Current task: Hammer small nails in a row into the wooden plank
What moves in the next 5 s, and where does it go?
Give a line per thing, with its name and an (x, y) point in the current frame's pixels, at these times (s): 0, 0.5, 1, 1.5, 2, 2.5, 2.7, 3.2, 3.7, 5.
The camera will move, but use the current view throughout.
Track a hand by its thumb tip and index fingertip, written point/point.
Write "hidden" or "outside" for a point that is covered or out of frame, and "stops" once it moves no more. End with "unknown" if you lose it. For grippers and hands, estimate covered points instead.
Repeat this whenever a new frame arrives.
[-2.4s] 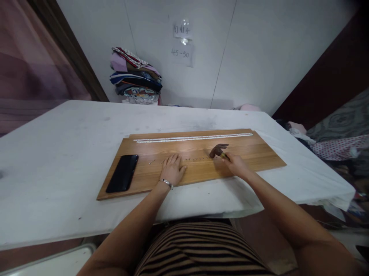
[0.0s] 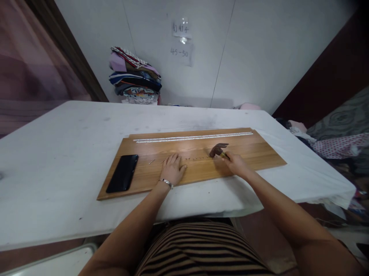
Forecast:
claw hammer with yellow and black handle: (223, 154) (222, 153) (223, 154) (223, 154) (225, 150) (206, 141) (197, 137) (205, 149) (206, 153) (206, 152)
right hand: (223, 158)/(223, 160) (223, 159)/(222, 159) (223, 158)/(222, 159) (223, 159)/(222, 159) (224, 154)/(222, 154) (210, 151)/(202, 143) (230, 144)/(225, 139) (237, 148)/(236, 148) stops

